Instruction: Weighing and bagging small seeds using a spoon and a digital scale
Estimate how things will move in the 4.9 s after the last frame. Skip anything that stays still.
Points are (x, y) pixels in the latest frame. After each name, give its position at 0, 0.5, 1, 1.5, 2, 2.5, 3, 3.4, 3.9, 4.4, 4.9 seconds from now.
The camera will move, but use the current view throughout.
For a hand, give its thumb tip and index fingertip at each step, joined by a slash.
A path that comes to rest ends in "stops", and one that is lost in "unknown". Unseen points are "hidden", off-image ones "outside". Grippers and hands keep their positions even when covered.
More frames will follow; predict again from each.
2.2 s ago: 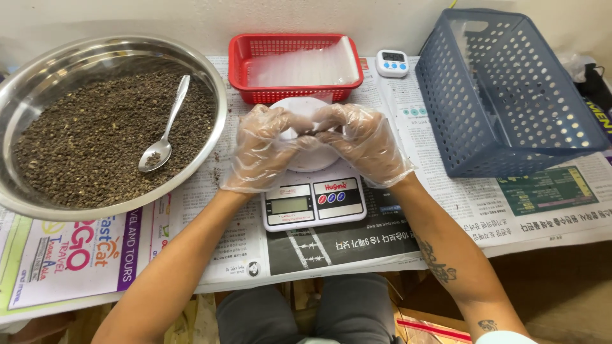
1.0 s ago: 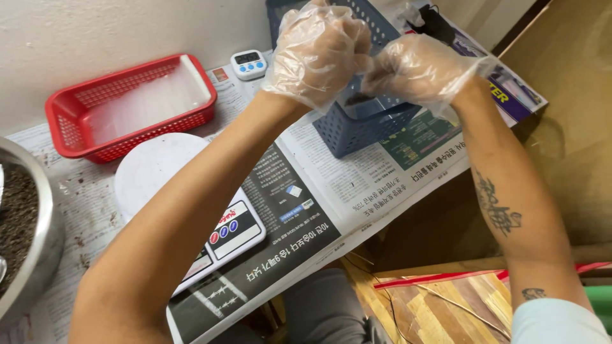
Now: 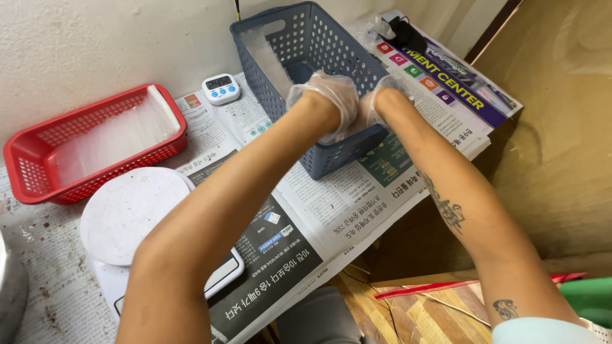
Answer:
white digital timer: (221, 89) (221, 89) (221, 89) (221, 89) (234, 83) (232, 77) (229, 69) stops
left hand: (336, 121)/(332, 110) (329, 118)/(328, 103) (333, 104)/(324, 105) (215, 77)/(215, 81) (242, 93)/(212, 73) (220, 60)/(220, 32) (196, 57)/(196, 49) (100, 91)/(102, 95) (90, 164)/(89, 163) (81, 181)/(74, 170) (64, 191)/(49, 179)
right hand: (346, 141)/(344, 117) (349, 147)/(343, 125) (337, 142)/(328, 121) (338, 143)/(329, 142) (332, 146)/(332, 146) (315, 138)/(331, 146) (265, 106)/(291, 105) (190, 145)/(192, 125) (108, 164)/(122, 151) (116, 161)/(124, 161) (122, 159)/(128, 160)

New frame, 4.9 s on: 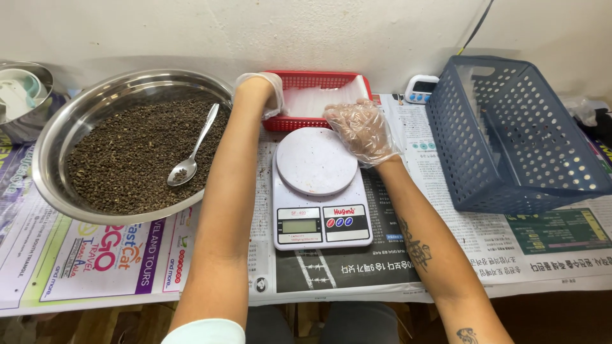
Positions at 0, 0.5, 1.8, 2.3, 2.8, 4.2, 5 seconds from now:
small clear plastic seed bag: hidden hidden (288, 97) (324, 96) (325, 128) (310, 126) (309, 134)
left hand: (279, 120)/(269, 108) (292, 119)/(274, 114) (278, 86)/(274, 89) (316, 87)/(315, 95) (320, 125)/(315, 123) (302, 121)/(309, 142) (308, 136)/(301, 121)
right hand: (327, 117)/(324, 120) (328, 117)/(326, 122) (333, 123)/(325, 119) (327, 98)/(334, 77) (329, 123)/(332, 122) (327, 122)/(332, 107) (309, 125)/(315, 125)

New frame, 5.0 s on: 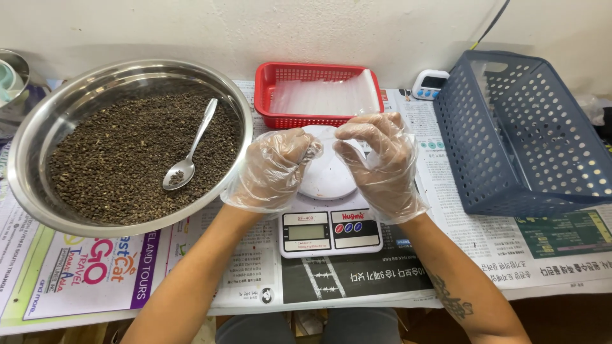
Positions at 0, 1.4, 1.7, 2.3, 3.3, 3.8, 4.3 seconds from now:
metal spoon: (192, 152) (192, 152) (192, 152) (192, 152) (149, 117) (190, 108) (201, 170)
small clear plastic seed bag: (328, 145) (334, 149) (305, 146) (109, 103) (109, 113) (114, 117) (126, 126)
left hand: (327, 147)/(316, 128) (325, 136)/(322, 132) (303, 136)/(296, 143) (104, 111)/(93, 111) (111, 132)/(101, 125) (120, 139)/(111, 132) (123, 148)/(121, 140)
right hand: (331, 137)/(337, 137) (312, 164)/(307, 152) (308, 196)/(297, 151) (226, 143)/(227, 143) (175, 87)/(186, 88) (236, 46)/(226, 59) (214, 106)/(233, 115)

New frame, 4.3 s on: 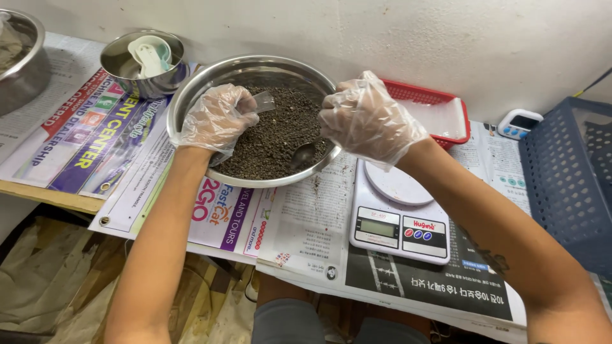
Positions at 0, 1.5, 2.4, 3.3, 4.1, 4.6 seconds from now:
metal spoon: (314, 145) (327, 108) (344, 100) (348, 93) (335, 93) (336, 91)
small clear plastic seed bag: (260, 102) (273, 116) (267, 111) (289, 111) (294, 108) (295, 108)
left hand: (252, 119)/(254, 112) (266, 129)/(263, 122) (259, 119)/(252, 119) (274, 118)/(271, 119) (288, 123)/(277, 115) (288, 123)/(279, 115)
right hand: (338, 97)/(349, 108) (365, 49)/(350, 61) (347, 92)/(367, 95) (360, 83)/(374, 82) (342, 88)/(360, 84) (341, 81)/(359, 77)

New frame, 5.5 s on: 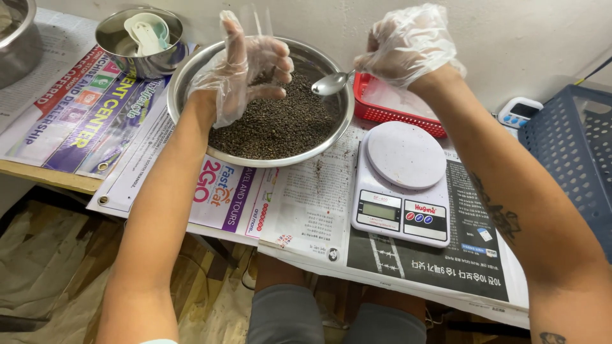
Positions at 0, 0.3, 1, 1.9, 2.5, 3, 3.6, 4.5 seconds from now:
metal spoon: (348, 76) (327, 109) (339, 105) stops
small clear plastic seed bag: (260, 48) (260, 54) (360, 81) (420, 132) (417, 129) (420, 132) (424, 133) (413, 137)
left hand: (224, 22)/(286, 58) (271, 42)/(292, 59) (371, 54)/(382, 35) (413, 144)/(417, 126) (413, 141)/(416, 132) (412, 144)/(415, 137) (411, 145)/(409, 137) (408, 143)/(409, 141)
right hand: (353, 63)/(374, 65) (347, 97)/(351, 110) (372, 95)/(373, 96) (425, 127)/(429, 122) (418, 136)/(422, 129) (422, 134)/(424, 130) (423, 137)/(423, 129) (410, 146)/(418, 127)

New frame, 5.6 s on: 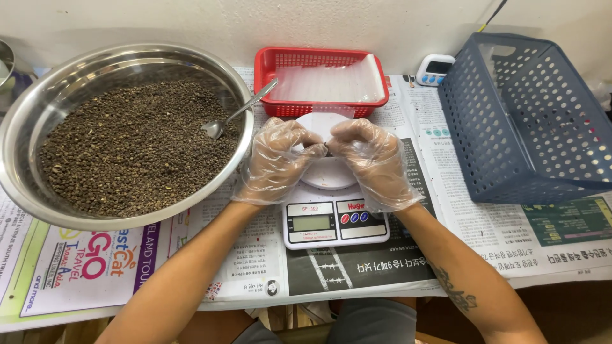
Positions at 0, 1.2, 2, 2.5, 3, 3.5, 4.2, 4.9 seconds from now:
small clear plastic seed bag: (325, 141) (329, 148) (328, 152) (330, 146) (324, 148) (326, 149) (319, 136) (308, 127)
left hand: (326, 146)/(322, 143) (322, 149)/(318, 146) (311, 145)/(304, 117) (320, 159)/(326, 151) (299, 131)/(295, 120) (326, 157)/(303, 118) (324, 147)/(322, 127) (309, 134)/(308, 126)
right hand: (320, 150)/(327, 136) (337, 139)/(342, 117) (342, 143)/(344, 136) (349, 143)/(332, 155) (351, 102)/(342, 101) (318, 138)/(319, 110) (321, 114)/(330, 106) (360, 135)/(366, 130)

